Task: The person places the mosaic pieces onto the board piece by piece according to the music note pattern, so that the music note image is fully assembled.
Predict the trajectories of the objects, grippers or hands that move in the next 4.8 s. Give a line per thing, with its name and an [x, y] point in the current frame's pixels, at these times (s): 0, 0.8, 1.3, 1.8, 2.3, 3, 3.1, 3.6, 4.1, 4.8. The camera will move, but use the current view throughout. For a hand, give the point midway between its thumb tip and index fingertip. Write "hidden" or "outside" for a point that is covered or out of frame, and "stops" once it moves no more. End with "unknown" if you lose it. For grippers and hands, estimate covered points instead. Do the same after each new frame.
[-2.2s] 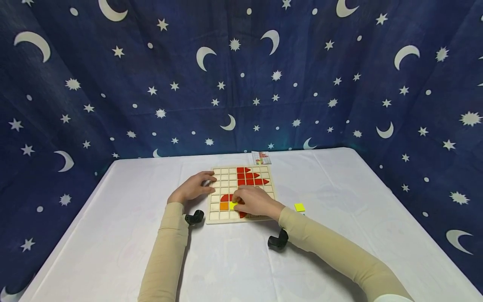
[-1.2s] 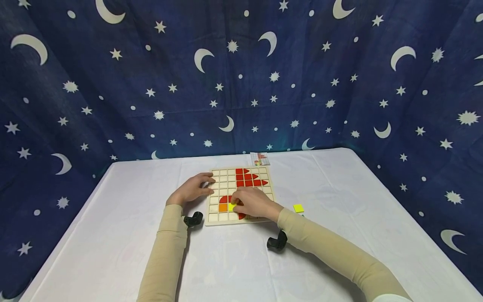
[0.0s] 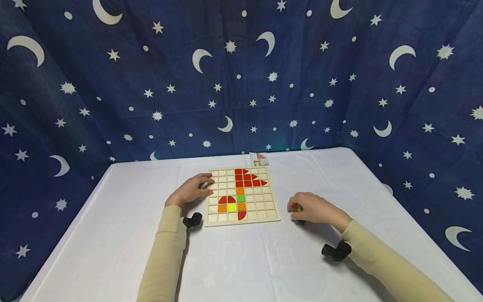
green quarter-circle mosaic tile: [301, 222] [299, 223] [297, 221] [294, 221] [283, 214] [245, 214] [237, 215] [222, 217] stops
right hand: [292, 216] [303, 225] [301, 226] [298, 226] [287, 218] [249, 217] [241, 218] [226, 219] stops

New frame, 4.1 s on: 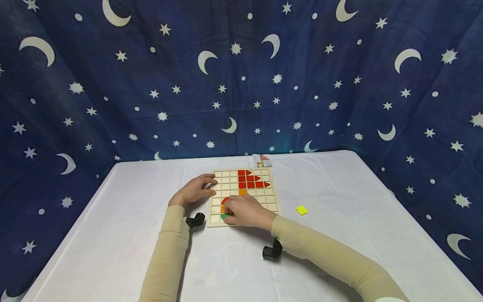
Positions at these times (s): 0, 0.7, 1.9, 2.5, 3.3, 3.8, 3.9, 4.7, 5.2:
yellow square mosaic tile: [302, 210] [302, 210] [302, 210] [302, 210] [301, 209] [300, 208] [300, 209] [269, 207] [237, 213]
right hand: [229, 219] [229, 219] [253, 209] [301, 213] [304, 211] [302, 211] [301, 211] [269, 210] [237, 215]

